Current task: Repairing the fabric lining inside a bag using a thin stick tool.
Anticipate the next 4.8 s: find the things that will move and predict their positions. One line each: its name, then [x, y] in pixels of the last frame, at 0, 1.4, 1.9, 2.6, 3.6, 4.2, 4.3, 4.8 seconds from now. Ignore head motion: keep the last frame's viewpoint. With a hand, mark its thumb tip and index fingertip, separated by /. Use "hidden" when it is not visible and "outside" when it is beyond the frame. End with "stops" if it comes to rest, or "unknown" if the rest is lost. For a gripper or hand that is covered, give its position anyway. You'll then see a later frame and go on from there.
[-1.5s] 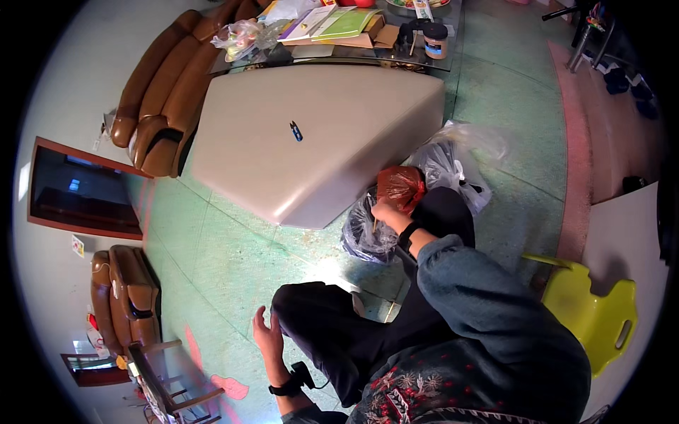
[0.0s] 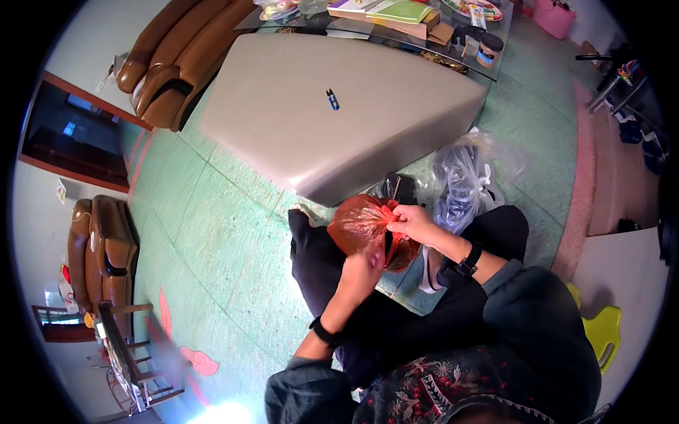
red plastic bag: [368, 228] [414, 214] [415, 215] [414, 215] [420, 217] [420, 217] [420, 217] [415, 215]
smartphone: hidden hidden hidden [337, 410] [396, 174] [419, 90] stops
left hand: [382, 254]/[380, 251] [356, 381]/[354, 377] [341, 399]/[343, 386] [328, 422]/[328, 407] [362, 247]/[367, 238] [242, 258]/[250, 249] [260, 242]/[267, 235] [379, 223]/[385, 221]
right hand: [388, 226]/[390, 223] [415, 211]/[418, 210] [416, 211]/[422, 212] [418, 213]/[424, 212] [424, 165]/[414, 172] [422, 161]/[419, 164] [420, 193]/[420, 196] [421, 213]/[421, 210]

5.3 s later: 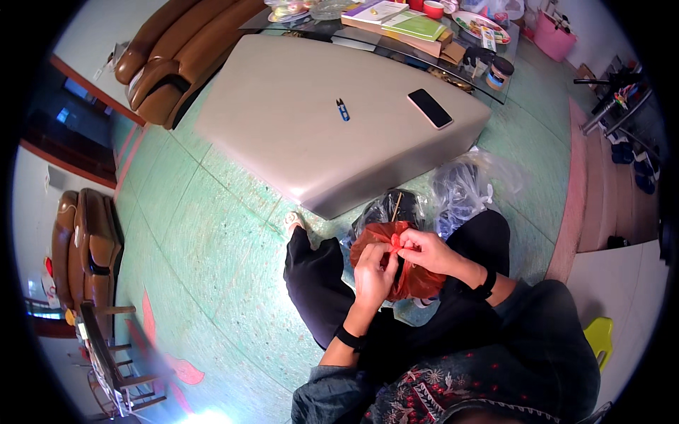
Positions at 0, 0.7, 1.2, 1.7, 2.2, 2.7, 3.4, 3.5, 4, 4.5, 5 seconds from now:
red plastic bag: [397, 265] [361, 254] [358, 254] [379, 250] [384, 271] [390, 267] [377, 250] [375, 248] [363, 249] [371, 265] [379, 265]
thin wooden stick: [397, 208] [397, 208] [397, 208] [397, 208] [397, 208] [397, 208] [397, 208] [397, 208] [397, 208] [398, 200] [439, 231]
left hand: [396, 252]/[390, 246] [380, 263]/[378, 260] [380, 267]/[377, 260] [371, 258]/[369, 261] [372, 249]/[372, 243] [364, 259]/[363, 252] [332, 250]/[346, 245] [333, 248]/[347, 243] [342, 256]/[353, 255] [354, 273]/[364, 273] [355, 254]/[366, 249]
right hand: [402, 249]/[403, 243] [382, 249]/[385, 246] [382, 242]/[384, 248] [381, 227]/[384, 242] [383, 242]/[383, 236] [398, 231]/[404, 229] [406, 222]/[406, 220] [406, 220]/[404, 217] [406, 223]/[397, 221] [397, 215]/[399, 214] [400, 243]/[403, 233]

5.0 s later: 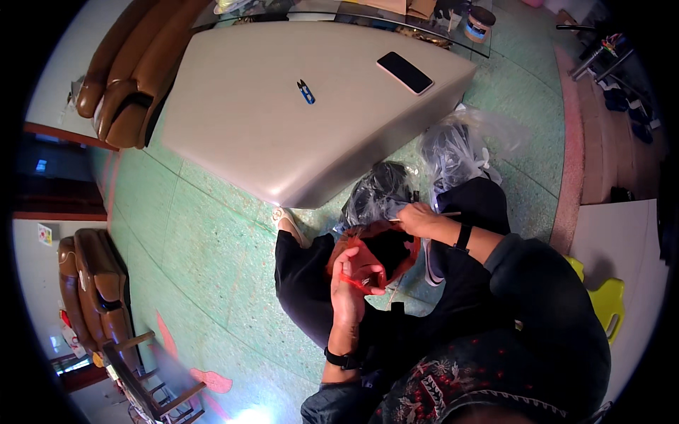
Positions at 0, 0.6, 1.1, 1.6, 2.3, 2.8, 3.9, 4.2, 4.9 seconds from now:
red plastic bag: [375, 258] [384, 243] [400, 346] [395, 346] [382, 325] [391, 335] [389, 353] stops
thin wooden stick: [435, 215] [393, 189] [486, 221] [441, 303] [415, 389] [399, 342] [377, 366] [388, 343] [380, 343]
black fabric piece: hidden hidden hidden hidden hidden [352, 316] [360, 300] [368, 296] [376, 282]
left hand: [345, 259]/[357, 247] [349, 280]/[351, 259] [328, 397]/[316, 387] [303, 363]/[304, 356] [357, 327]/[351, 305] [356, 321]/[344, 311] [362, 303]/[348, 280] [362, 295]/[346, 278] [341, 297]/[341, 275]
right hand: [395, 227]/[397, 215] [392, 187]/[397, 185] [444, 188]/[465, 188] [417, 259]/[434, 251] [420, 329]/[392, 308] [410, 311]/[407, 297] [389, 306]/[386, 305] [390, 287]/[389, 281] [404, 297]/[408, 290]

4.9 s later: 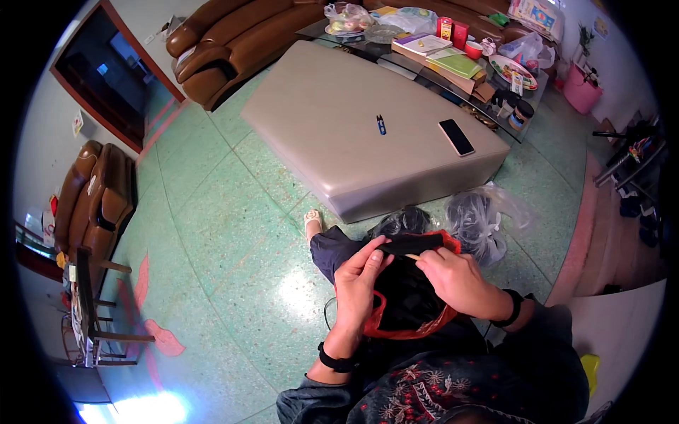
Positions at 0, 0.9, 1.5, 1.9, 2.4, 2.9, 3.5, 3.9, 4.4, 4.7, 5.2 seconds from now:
thin wooden stick: [415, 258] [404, 259] [399, 262] [403, 258] [399, 262] [403, 259] [410, 233] [415, 242] [411, 235] [415, 235] [420, 243]
black fabric piece: [407, 246] [407, 253] [403, 258] [382, 252] [385, 252] [395, 249] [395, 259] [389, 262] [394, 261] [392, 265] [399, 267]
left hand: [378, 249]/[383, 235] [379, 245]/[384, 242] [380, 249]/[383, 244] [384, 253]/[382, 238] [387, 255]/[388, 240] [380, 248]/[386, 241] [389, 258]/[391, 255] [375, 250]/[379, 255] [393, 260]/[391, 248] [383, 262]/[384, 251] [393, 268]/[393, 256]
right hand: [423, 265]/[427, 261] [412, 264]/[416, 267] [409, 268]/[419, 268] [413, 262]/[416, 278] [406, 265]/[412, 274] [410, 265]/[415, 264] [403, 256]/[406, 251] [404, 268]/[405, 247] [401, 250]/[406, 245] [404, 251]/[411, 254] [408, 257]/[404, 255]

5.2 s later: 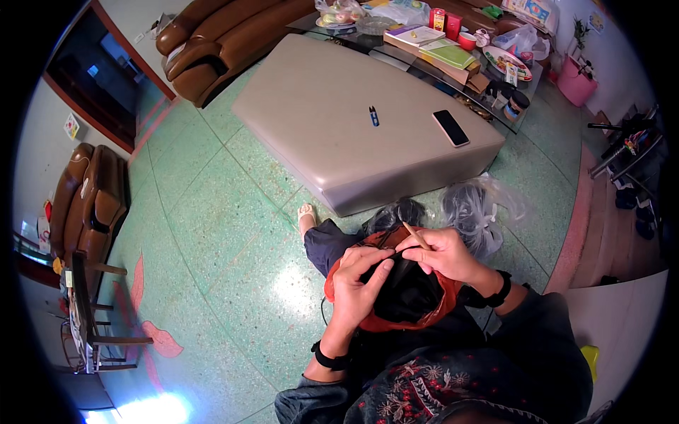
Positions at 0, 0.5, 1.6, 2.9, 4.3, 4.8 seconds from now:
thin wooden stick: [417, 236] [423, 244] [404, 249] [413, 247] [412, 258] [426, 262]
black fabric piece: [396, 261] [398, 264] [400, 271] [397, 266] [411, 275] [420, 274]
left hand: [390, 262]/[389, 250] [393, 263]/[390, 254] [386, 266]/[382, 251] [380, 265]/[382, 260] [403, 257]/[400, 260] [408, 255]/[405, 258]
right hand: [405, 251]/[401, 248] [406, 255]/[403, 248] [407, 264]/[405, 256] [410, 262]/[413, 256] [414, 259]/[410, 252] [428, 258]/[422, 249]

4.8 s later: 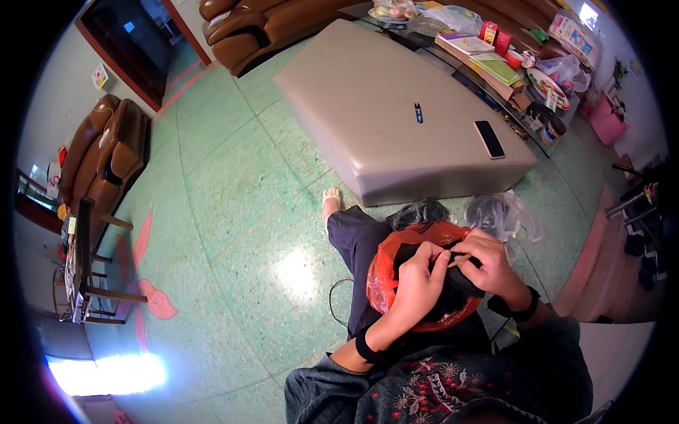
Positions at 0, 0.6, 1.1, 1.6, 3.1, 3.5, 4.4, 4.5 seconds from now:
thin wooden stick: [459, 261] [476, 295] [479, 298] [477, 293] [486, 250] [483, 257] [489, 259] [498, 240]
black fabric piece: [452, 271] [446, 266] [448, 277] [447, 275] [442, 258] [444, 261] [454, 276] [435, 267]
left hand: [445, 251]/[440, 253] [424, 266]/[427, 256] [431, 276]/[434, 268] [428, 275]/[431, 269] [416, 268]/[427, 258] [416, 271]/[428, 262] [426, 274]/[439, 267] [417, 268]/[424, 263]
right hand: [462, 257]/[458, 248] [470, 269]/[467, 265] [470, 283]/[469, 280] [465, 278]/[465, 272] [461, 260]/[463, 247] [468, 257]/[464, 249] [478, 260]/[473, 257] [485, 218]/[474, 225]

